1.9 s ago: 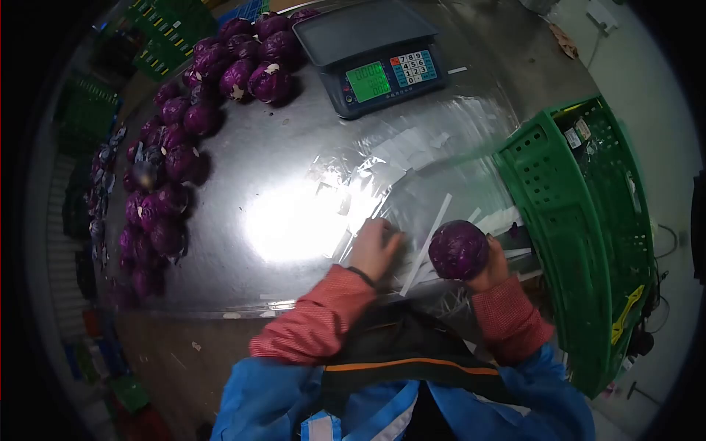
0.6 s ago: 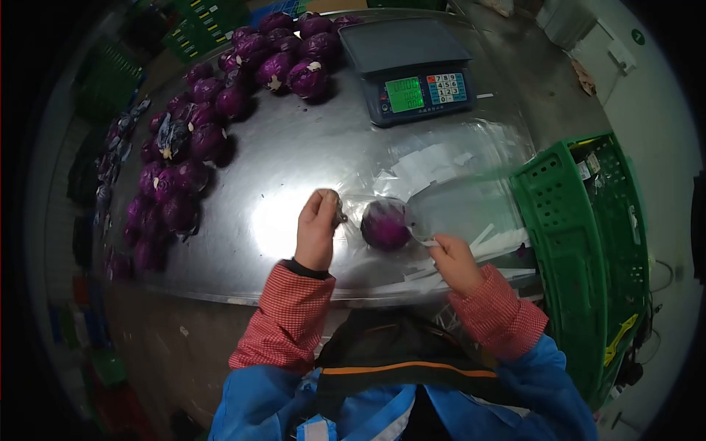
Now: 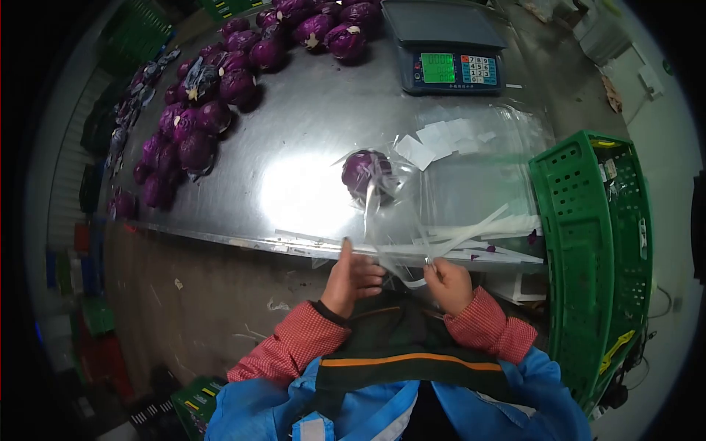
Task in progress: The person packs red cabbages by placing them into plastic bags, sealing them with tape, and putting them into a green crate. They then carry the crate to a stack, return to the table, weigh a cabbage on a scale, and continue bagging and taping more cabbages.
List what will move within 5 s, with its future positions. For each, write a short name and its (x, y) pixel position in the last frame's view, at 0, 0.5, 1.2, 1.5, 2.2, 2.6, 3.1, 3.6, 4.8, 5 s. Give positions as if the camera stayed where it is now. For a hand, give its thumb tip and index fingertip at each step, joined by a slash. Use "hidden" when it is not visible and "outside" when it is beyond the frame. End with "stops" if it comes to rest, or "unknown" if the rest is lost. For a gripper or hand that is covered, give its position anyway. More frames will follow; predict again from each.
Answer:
red cabbage: (366, 174) (366, 174) (366, 174) (366, 174) (366, 174) (373, 152) (379, 168) (433, 150) hidden hidden
clear plastic bag: (386, 209) (394, 205) (391, 209) (388, 211) (394, 204) (375, 156) (378, 175) (427, 169) hidden hidden
white tape backing strip: (404, 278) (399, 282) (375, 293) (373, 290) hidden hidden hidden hidden hidden hidden
left hand: (346, 241)/(370, 261) (383, 244)/(391, 262) (372, 266)/(376, 282) (368, 265)/(373, 282) (361, 265)/(367, 250) (298, 149)/(301, 152) (328, 165)/(325, 175) (404, 152)/(405, 149) (399, 65)/(388, 51) (245, 61)/(222, 59)
right hand: (428, 269)/(431, 270) (401, 277)/(412, 267) (387, 295)/(391, 286) (387, 302)/(393, 293) (439, 245)/(439, 231) (451, 141)/(448, 143) (427, 170)/(428, 180) (465, 158)/(464, 150) (621, 149)/(624, 153) (483, 75)/(487, 72)

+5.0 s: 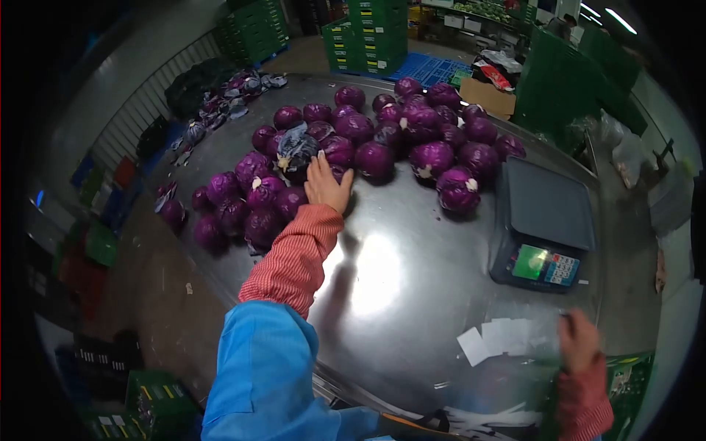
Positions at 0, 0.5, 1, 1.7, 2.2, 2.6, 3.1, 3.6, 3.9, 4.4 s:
red cabbage: (334, 178) (383, 228) (529, 399) (483, 431) (482, 429) (477, 406) (463, 384) (429, 371) (431, 365) (419, 372)
clear plastic bag: hidden hidden (509, 381) (501, 383) (498, 381) (499, 389) (489, 393) (462, 395) (445, 401) (423, 397)
white tape backing strip: hidden hidden hidden hidden hidden hidden hidden (438, 412) (412, 438) outside
left hand: (355, 177)/(331, 159) (362, 205)/(365, 200) (489, 379)/(488, 375) (486, 404)/(485, 402) (484, 406)/(484, 400) (489, 412)/(488, 412) (464, 371)/(463, 372) (422, 356)/(422, 358) (425, 358)/(424, 361) (355, 400)/(368, 414)
right hand: (567, 323)/(571, 320) (398, 202)/(392, 219) (564, 400)/(552, 381) (522, 440)/(515, 429) (519, 436)/(513, 426) (508, 418)/(505, 410) (504, 411)/(503, 413) (478, 408)/(477, 410) (459, 423)/(460, 426) outside

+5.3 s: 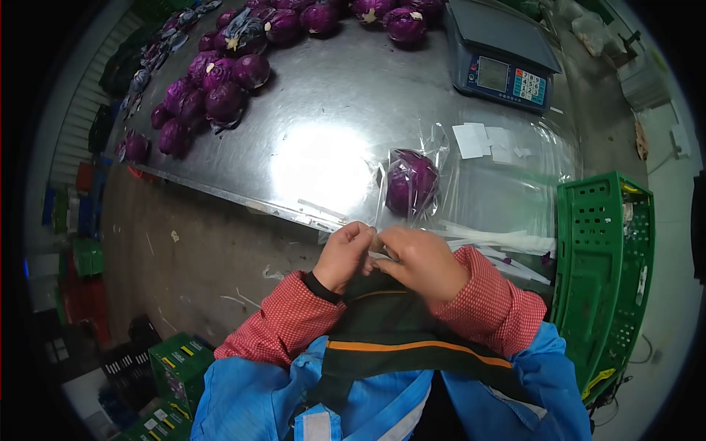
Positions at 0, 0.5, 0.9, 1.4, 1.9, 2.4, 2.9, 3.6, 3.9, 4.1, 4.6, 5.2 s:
red cabbage: (409, 182) (409, 182) (409, 182) (402, 189) (406, 164) (399, 194) (611, 208) hidden hidden hidden hidden hidden
red cabbage: (252, 71) (252, 71) (252, 71) (252, 71) (252, 71) (252, 71) (252, 71) (252, 71) (251, 67) (269, 71) (419, 105) (515, 274)
clear plastic bag: (408, 190) (404, 196) (402, 211) (402, 205) (405, 152) (412, 182) (646, 207) hidden hidden hidden hidden hidden
white tape backing strip: (377, 256) (372, 268) (528, 364) hidden hidden hidden hidden hidden hidden hidden hidden hidden
left hand: (373, 229)/(374, 239) (371, 239)/(373, 249) (355, 246)/(355, 255) (362, 248)/(355, 231) (335, 136)/(337, 145) (385, 164)/(382, 163) (641, 174)/(630, 175) (567, 121)/(574, 94) (262, 46)/(236, 42) (255, 55)/(240, 55) (371, 62)/(373, 51) (488, 219)/(487, 211)
right hand: (381, 260)/(388, 250) (377, 266)/(383, 260) (566, 371)/(570, 361) (433, 224)/(434, 216) (468, 145)/(469, 151) (448, 178)/(451, 175) (655, 240)/(650, 226) (625, 223)/(624, 225) (535, 110)/(535, 110) (374, 66)/(380, 65) (446, 73)/(416, 80) (554, 275)/(529, 250)

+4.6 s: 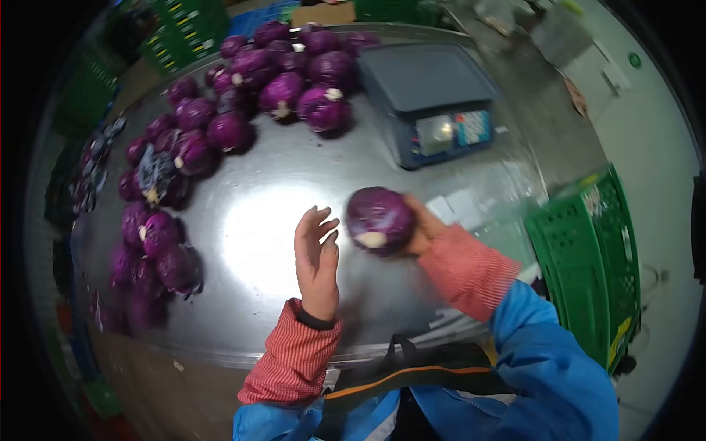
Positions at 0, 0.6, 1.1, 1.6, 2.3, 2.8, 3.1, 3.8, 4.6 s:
red cabbage: (379, 220) (516, 321) (493, 307) (504, 319) (481, 293) (454, 287) (424, 308) (396, 315) (396, 315)
clear plastic bag: hidden (484, 259) (465, 256) (473, 266) (467, 269) (457, 277) (437, 309) (421, 327) (418, 343)
white tape backing strip: hidden hidden hidden (497, 280) hidden hidden hidden (447, 362) (415, 390)
left hand: (328, 236)/(322, 214) (477, 290)/(474, 284) (468, 278)/(464, 275) (474, 292)/(467, 289) (461, 282)/(459, 284) (433, 280)/(437, 286) (403, 292)/(404, 299) (376, 360)/(398, 369) (401, 379)/(402, 385)
right hand: (405, 193)/(370, 202) (550, 315)/(523, 302) (528, 298)/(506, 291) (537, 308)/(510, 302) (509, 285)/(490, 281) (477, 277)/(481, 272) (457, 304)/(459, 310) (469, 350)/(479, 342) (429, 397)/(431, 392)

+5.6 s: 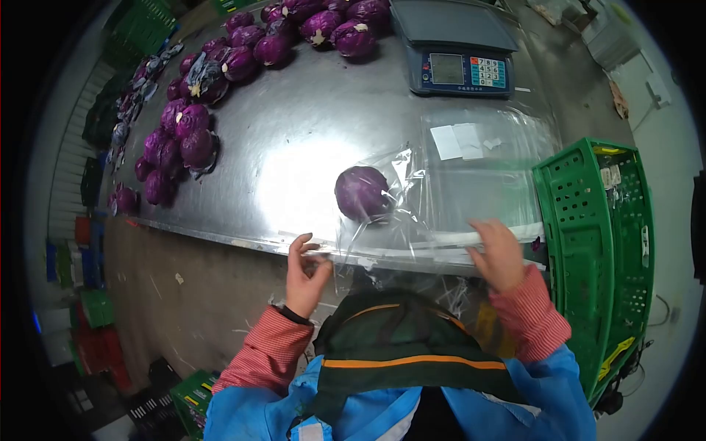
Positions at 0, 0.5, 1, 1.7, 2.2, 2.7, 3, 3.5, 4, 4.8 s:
red cabbage: (362, 193) (357, 184) (360, 205) (511, 171) (627, 222) (615, 209) hidden hidden hidden (615, 219)
red cabbage: (199, 150) (199, 150) (199, 150) (199, 150) (199, 150) (199, 150) (199, 150) (229, 120) (297, 74) (515, 263)
clear plastic bag: (381, 212) (367, 197) (365, 207) (513, 179) (628, 222) (616, 211) hidden hidden hidden (614, 222)
left hand: (327, 260)/(322, 250) (302, 223)/(302, 219) (306, 195)/(308, 205) (493, 160)/(495, 154) (632, 197)/(623, 206) (609, 171)/(610, 163) (218, 110)/(192, 113) (202, 130)/(200, 131) (289, 94)/(275, 80) (469, 220)/(468, 211)
right hand: (474, 251)/(476, 228) (438, 196)/(438, 196) (415, 192)/(414, 194) (559, 216)/(573, 181) (641, 224)/(626, 238) (628, 212)/(631, 216) (500, 100)/(504, 98) (231, 103)/(251, 102) (311, 43)/(292, 61) (543, 259)/(522, 242)

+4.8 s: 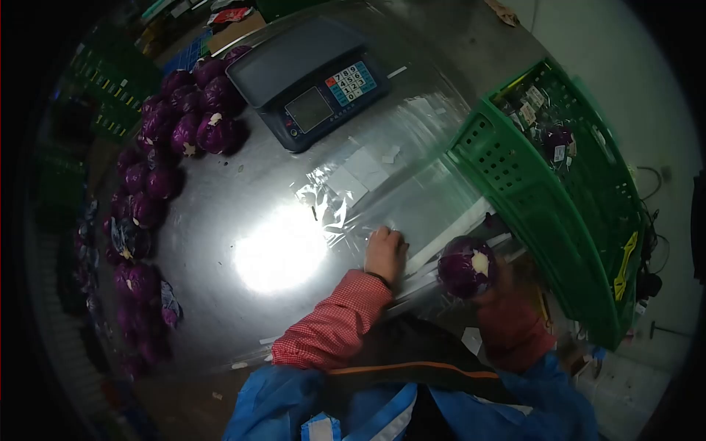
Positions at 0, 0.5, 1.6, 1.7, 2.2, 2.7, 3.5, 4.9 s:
red cabbage: (468, 268) (450, 288) (379, 243) (374, 240) (294, 270) (303, 279) stops
clear plastic bag: (397, 209) (398, 221) (352, 228) (353, 227) (321, 267) (327, 273) (326, 295) (322, 295)
white tape backing strip: hidden hidden (403, 260) (397, 246) (384, 256) (378, 300) (382, 343) hidden
left hand: (406, 248)/(401, 240) (403, 249)/(401, 246) (351, 246)/(353, 247) (342, 245)/(344, 245) (317, 275)/(319, 271) (334, 304)/(357, 320) (322, 346)/(333, 350) (296, 345)/(304, 337)
right hand: (495, 249)/(466, 243) (474, 268)/(449, 262) (410, 229)/(427, 208) (402, 232)/(410, 224) (377, 272)/(375, 274) (374, 314)/(378, 309) (464, 325)/(466, 316) (425, 293)/(417, 276)

